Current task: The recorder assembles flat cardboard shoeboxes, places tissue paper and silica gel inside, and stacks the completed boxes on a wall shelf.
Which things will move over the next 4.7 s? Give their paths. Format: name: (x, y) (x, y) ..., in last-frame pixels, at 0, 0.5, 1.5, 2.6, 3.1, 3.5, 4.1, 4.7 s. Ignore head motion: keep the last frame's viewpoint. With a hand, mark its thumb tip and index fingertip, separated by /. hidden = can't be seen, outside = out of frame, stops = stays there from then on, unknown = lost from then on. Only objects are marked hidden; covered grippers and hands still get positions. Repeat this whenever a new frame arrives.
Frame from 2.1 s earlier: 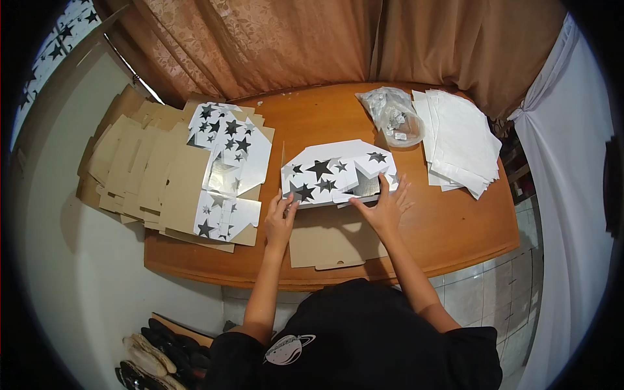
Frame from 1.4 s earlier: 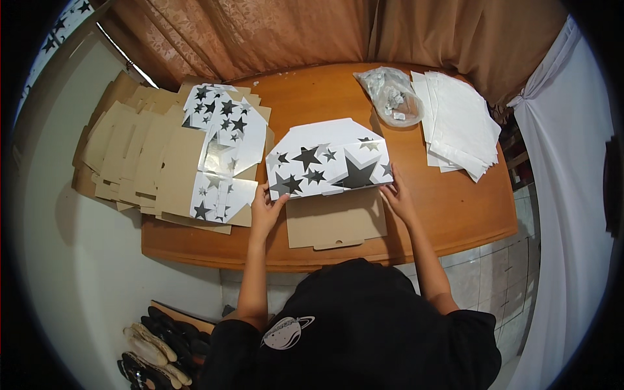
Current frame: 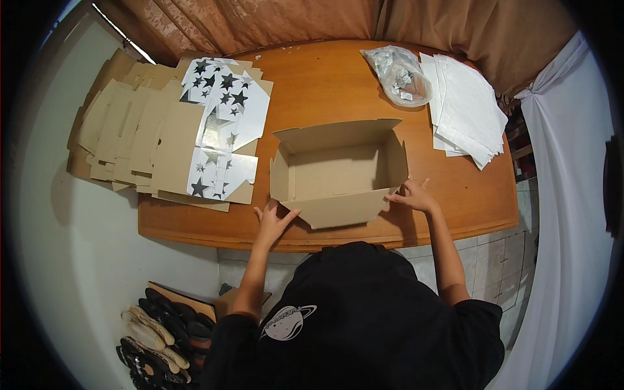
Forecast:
left hand: (298, 211)/(287, 196) (300, 205)/(285, 197) (303, 206)/(263, 186) (309, 210)/(300, 187) (330, 198)/(321, 175) (359, 204)/(348, 161) (356, 199)/(351, 164) (312, 226)/(300, 189)
right hand: (388, 199)/(389, 188) (389, 194)/(390, 181) (351, 134)/(380, 96) (382, 176)/(371, 164) (409, 189)/(440, 173) (358, 203)/(369, 174) (362, 204)/(369, 177) (384, 212)/(387, 185)

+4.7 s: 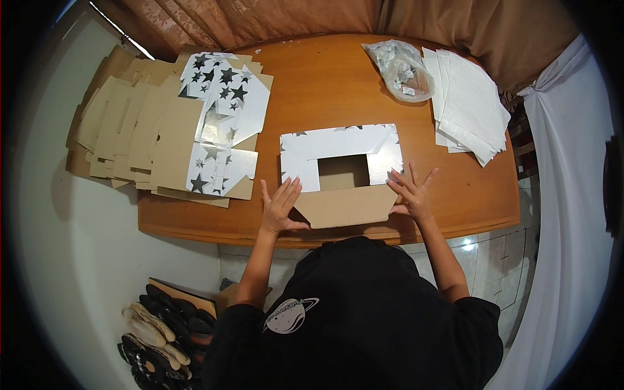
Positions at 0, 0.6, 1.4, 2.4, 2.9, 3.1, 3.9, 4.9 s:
white shoebox with black stars: (342, 171) (341, 161) (342, 160) (342, 160) (345, 157) (356, 144) (347, 157) (340, 165)
left hand: (313, 222)/(300, 185) (331, 197)/(322, 175) (337, 190)/(324, 170) (358, 182)/(339, 137) (384, 189)/(399, 158) (401, 169)/(410, 131) (285, 152)/(286, 134) (334, 186)/(320, 162)
right hand: (385, 209)/(388, 181) (359, 188)/(362, 166) (355, 189)/(359, 167) (384, 151)/(389, 130) (401, 195)/(415, 176) (400, 188)/(418, 168) (358, 212)/(355, 189) (375, 178)/(384, 155)

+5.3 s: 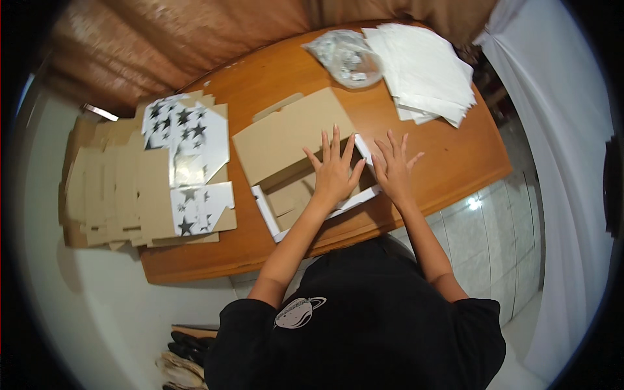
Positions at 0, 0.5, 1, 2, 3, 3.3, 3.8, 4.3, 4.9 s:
white tissue paper sheet: hidden (425, 70) (422, 68) (394, 126) (304, 155) stops
left hand: (362, 163)/(350, 137) (421, 115)/(420, 102) (419, 101)/(420, 98) (386, 124)/(382, 99) (297, 178)/(282, 154) (292, 183)/(287, 156) (289, 185)/(285, 158) (299, 198)/(299, 169) unknown
right hand: (373, 161)/(376, 143) (437, 137)/(436, 131) (439, 114)/(440, 102) (417, 194)/(411, 183) (334, 169)/(317, 152) (339, 151)/(328, 132) (350, 159)/(341, 138) (349, 186)/(343, 163) (345, 202)/(329, 186)

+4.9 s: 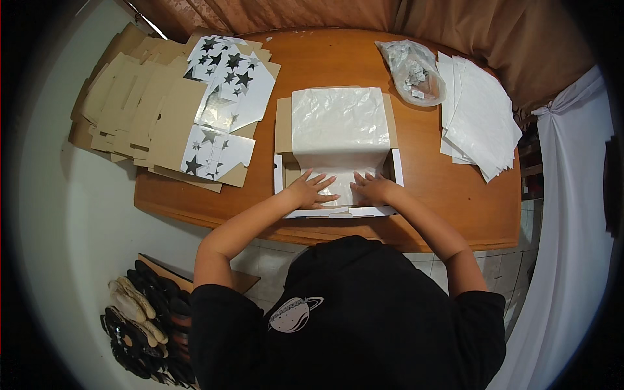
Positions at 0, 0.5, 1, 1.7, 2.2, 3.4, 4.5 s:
white tissue paper sheet: (339, 148) (330, 150) (336, 156) (336, 154) (336, 158) (326, 166) (337, 152)
small silica gel packet: hidden hidden hidden hidden hidden (407, 109) (314, 190)
right hand: (359, 206)/(349, 184) (363, 205)/(353, 183) (365, 200)/(353, 174) (366, 207)/(362, 177) (370, 162)/(369, 139) (417, 107)/(413, 98) (384, 133)/(392, 122)

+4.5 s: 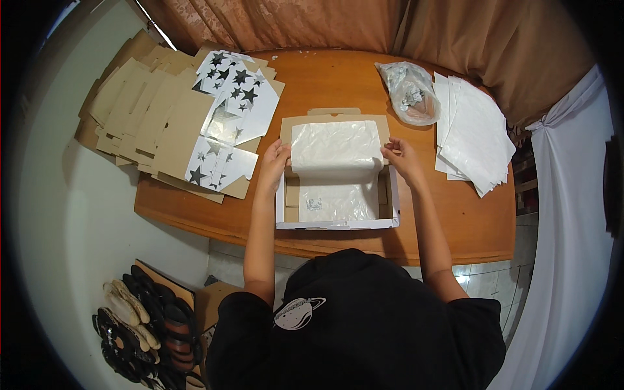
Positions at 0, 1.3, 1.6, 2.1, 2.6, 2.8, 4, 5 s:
white tissue paper sheet: (336, 169) (339, 197) (340, 198) (337, 192) hidden hidden hidden hidden
left hand: (289, 147)/(281, 140) (302, 197)/(306, 197) (316, 204)/(319, 193) (287, 158)/(271, 149) (267, 159)/(293, 162) (290, 186)/(287, 167) (318, 198)/(278, 182) (331, 209)/(327, 201)
right hand: (381, 150)/(389, 140) (398, 197)/(389, 194) (385, 192)/(391, 173) (379, 162)/(393, 143) (405, 157)/(383, 152) (382, 192)/(381, 170) (374, 196)/(377, 180) (374, 193)/(376, 183)

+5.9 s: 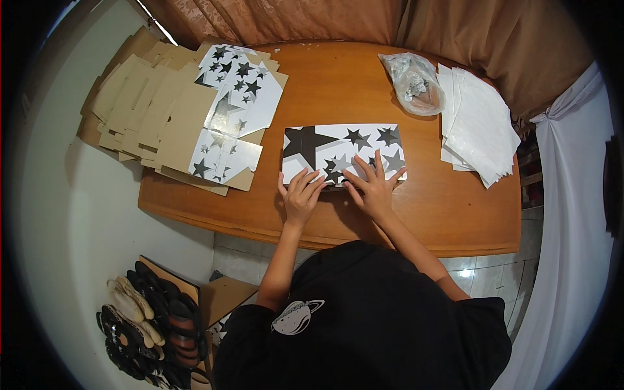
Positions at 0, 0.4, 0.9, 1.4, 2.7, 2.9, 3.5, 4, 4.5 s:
white shoebox with black stars: (344, 156) (344, 155) (345, 156) (344, 155) (344, 155) (345, 154) (366, 200) (334, 315) (199, 384)
left hand: (322, 186)/(322, 179) (322, 187)/(322, 181) (338, 190)/(336, 182) (336, 186)/(334, 180) (379, 191)/(403, 140) (379, 188)/(406, 140) (377, 241)/(376, 153) (374, 316)/(339, 271) outside
right hand: (348, 185)/(346, 173) (347, 184)/(344, 175) (346, 184)/(346, 176) (349, 185)/(347, 175) (394, 197)/(405, 174) (397, 194)/(406, 170) (398, 132)/(395, 96) (355, 213)/(327, 254) (233, 301)/(197, 346)

